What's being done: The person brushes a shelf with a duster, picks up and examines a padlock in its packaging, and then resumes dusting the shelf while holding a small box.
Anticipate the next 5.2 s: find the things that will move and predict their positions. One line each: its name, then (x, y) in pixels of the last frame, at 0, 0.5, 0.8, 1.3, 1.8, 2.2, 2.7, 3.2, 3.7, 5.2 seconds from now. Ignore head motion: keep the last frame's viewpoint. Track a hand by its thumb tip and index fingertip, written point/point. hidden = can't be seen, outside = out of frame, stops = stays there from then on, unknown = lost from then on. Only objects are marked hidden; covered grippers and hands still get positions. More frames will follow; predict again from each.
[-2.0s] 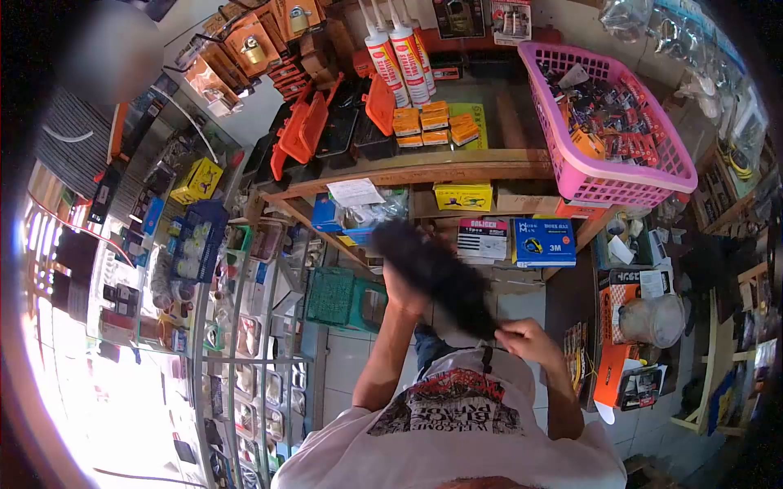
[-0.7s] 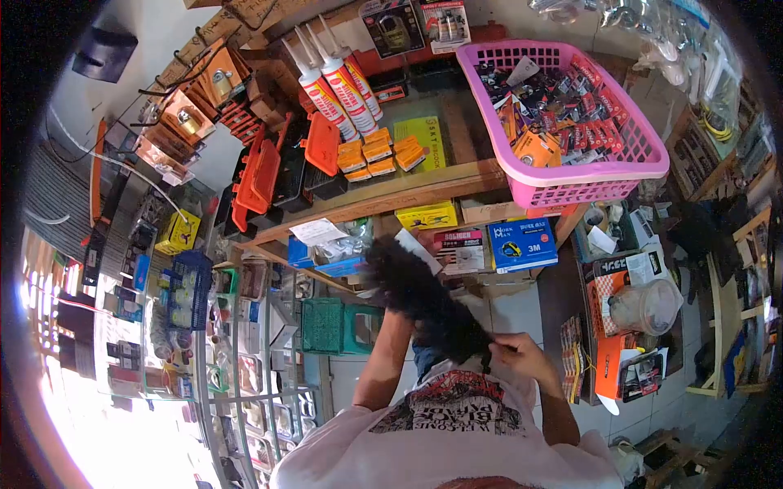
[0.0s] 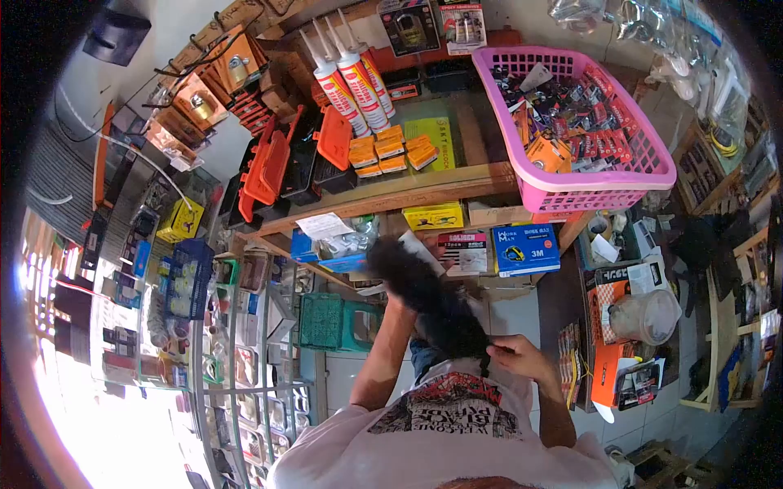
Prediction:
black feather duster with pink handle: (433, 302) (445, 259) (498, 180) (476, 144) (471, 139) stops
brass padlock in orange pack: (421, 254) (401, 267) (405, 276) (395, 283) (378, 288) (389, 291) (309, 223) (140, 158) (157, 117) (236, 73)
left hand: (391, 243)/(414, 232) (374, 251)/(404, 236) (378, 256)/(412, 250) (367, 262)/(402, 258) (349, 268)/(380, 266) (363, 265)/(387, 271) (286, 244)/(306, 236) (123, 181)/(135, 180) (131, 148)/(143, 141) (224, 126)/(223, 114)
right hand: (491, 346)/(491, 350) (495, 328)/(495, 307) (507, 243)/(510, 231) (490, 182)/(489, 190) (511, 241)/(495, 246) (426, 350)/(430, 310) (311, 254)/(319, 247) (151, 195)/(168, 205) (151, 152)/(166, 175) (244, 83)/(246, 103)

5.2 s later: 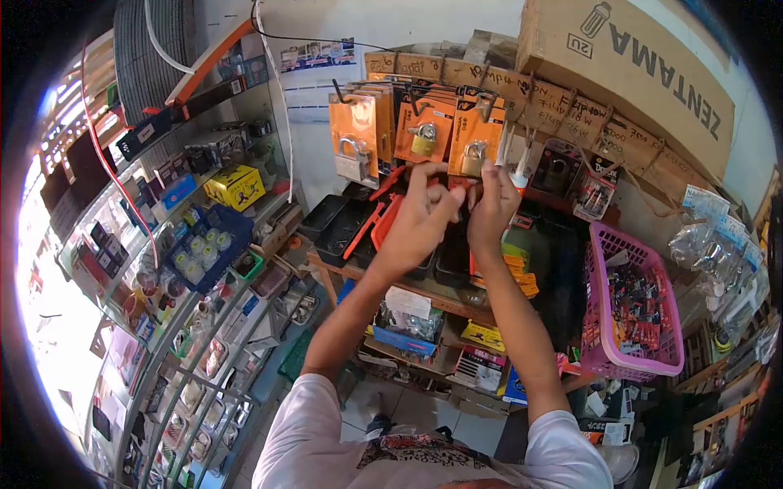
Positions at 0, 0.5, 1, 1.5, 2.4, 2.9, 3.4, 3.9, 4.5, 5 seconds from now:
black feather duster with pink handle: (560, 284) (560, 284) (560, 284) (560, 284) (560, 284) (560, 284) (560, 284) (562, 300) (405, 386) (366, 375)
brass padlock in orange pack: (618, 334) (618, 334) (618, 334) (618, 334) (646, 325) (591, 444) (496, 448) (462, 439) (348, 345) (287, 340)
left hand: (458, 191)/(447, 170) (452, 280)/(463, 273) (364, 429)/(360, 428) (374, 426)/(377, 424) (398, 429)/(395, 428) (473, 412)/(487, 421) (492, 422)/(508, 449) (454, 416)/(473, 438) (326, 334)/(356, 329) (265, 331)/(294, 322)
right hand: (490, 165)/(476, 182) (492, 222)/(481, 226) (579, 429)/(566, 418) (634, 329)/(635, 330) (661, 312)/(664, 296) (604, 430)/(600, 415) (563, 417)/(561, 412) (568, 356)/(554, 353) (423, 437)/(436, 444) (399, 428)/(413, 427)

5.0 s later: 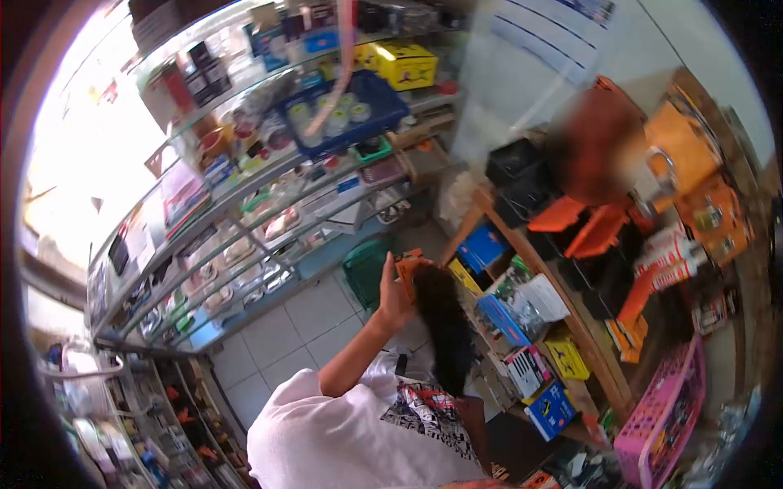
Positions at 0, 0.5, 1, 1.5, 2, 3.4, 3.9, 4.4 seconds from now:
black feather duster with pink handle: (445, 330) (433, 303) (409, 308) (403, 318) (413, 311) (438, 307) (430, 312) (428, 314)
brass padlock in orange pack: (411, 276) (364, 269) (365, 242) (393, 245) (410, 240) (422, 230) (422, 236) (424, 238)
left hand: (388, 252)/(432, 260) (340, 252)/(379, 244) (343, 232)/(385, 228) (373, 225)/(411, 226) (387, 218)/(427, 224) (400, 218)/(441, 228) stops
right hand: (450, 401)/(461, 406) (448, 381)/(450, 379) (457, 376)/(451, 375) (456, 381)/(454, 368) (459, 380)/(455, 370) (469, 389)/(467, 377) stops

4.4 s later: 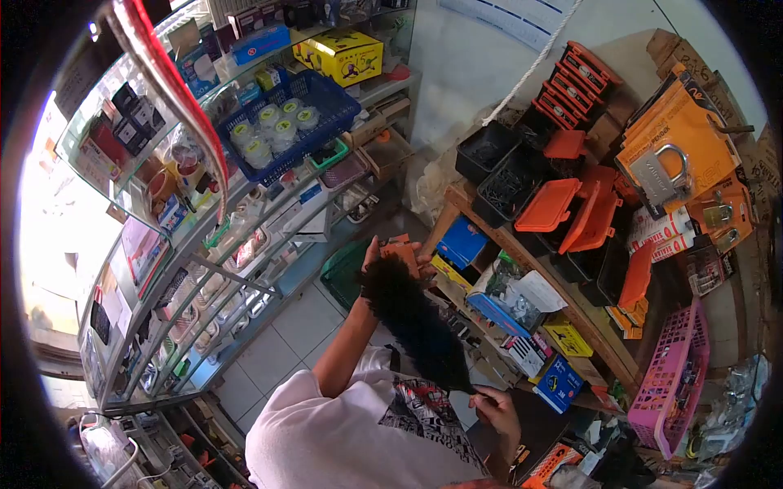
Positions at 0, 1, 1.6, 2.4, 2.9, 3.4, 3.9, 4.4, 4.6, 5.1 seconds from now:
black feather duster with pink handle: (418, 328) (426, 318) (415, 329) (425, 302) (430, 296) (422, 300) (426, 305) (421, 315) (421, 320) (447, 320)
brass padlock in orange pack: (400, 254) (401, 245) (392, 252) (380, 261) (382, 263) (377, 265) (380, 271) hidden hidden hidden
left hand: (373, 237)/(421, 242) (380, 239)/(415, 240) (385, 254)/(412, 259) (362, 235)/(410, 229) (357, 237)/(407, 233) (359, 238)/(410, 235) (358, 241)/(410, 238) (371, 247)/(418, 247) (386, 249)/(429, 247) (426, 242)/(470, 243)
right hand: (476, 399)/(470, 387) (477, 395)/(472, 381) (476, 406)/(472, 392) (460, 389)/(459, 375) (462, 389)/(462, 374) (460, 390)/(458, 375) (464, 395)/(461, 380) (466, 399)/(465, 383) (470, 400)/(467, 386) (483, 399)/(482, 385)

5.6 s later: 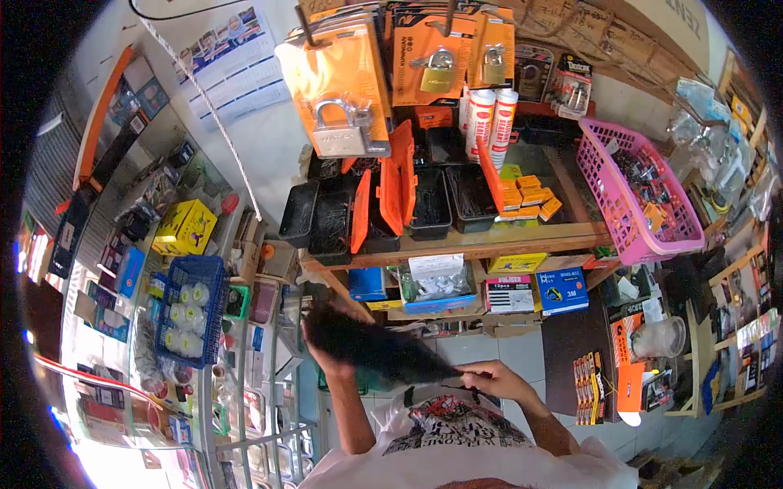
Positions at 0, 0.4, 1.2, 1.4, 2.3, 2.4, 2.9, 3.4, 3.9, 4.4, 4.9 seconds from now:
black feather duster with pink handle: (382, 348) (387, 358) (414, 365) (428, 381) (479, 368) (479, 363) (473, 389) (458, 393) (492, 412) (627, 232) (618, 204)
brass padlock in orange pack: hidden (330, 319) (340, 331) (348, 349) (422, 339) (420, 342) (407, 356) (395, 370) (410, 377) (452, 354) (466, 344)
left hand: (305, 325)/(324, 303) (309, 323)/(331, 301) (317, 344)/(340, 317) (316, 358)/(339, 326) (403, 343)/(424, 319) (388, 355)/(409, 327) (379, 386)/(409, 358) (367, 379)/(394, 348) (377, 383)/(402, 354) (431, 343)/(446, 340) (450, 335)/(460, 328)
right hand: (465, 379)/(457, 369) (470, 386)/(460, 375) (493, 382)/(479, 370) (503, 383)/(487, 376) (549, 369)/(533, 361) (550, 360)/(535, 351) (552, 356)/(543, 359) (544, 364)/(531, 362) (558, 376)/(543, 371) (622, 309)/(611, 298) (608, 260)/(598, 246)

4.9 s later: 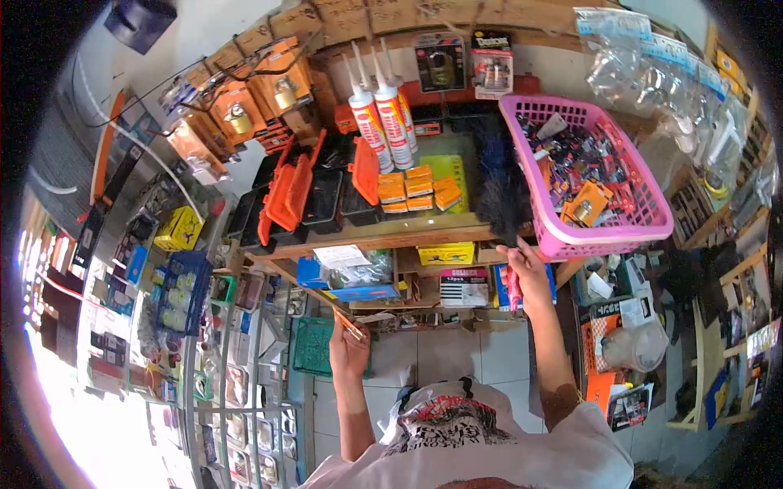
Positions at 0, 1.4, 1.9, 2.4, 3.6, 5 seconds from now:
brass padlock in orange pack: (350, 326) (311, 195) (264, 86) (265, 84) (300, 74) (281, 85)
left hand: (334, 316)/(343, 311) (272, 200)/(285, 193) (203, 102)/(226, 94) (195, 108)/(224, 105) (262, 113)/(286, 121) (599, 205)/(603, 185)
right hand: (512, 251)/(510, 235) (309, 216)/(315, 210) (238, 108)/(244, 104) (236, 110)/(241, 107) (290, 84)/(292, 87) (606, 206)/(614, 199)

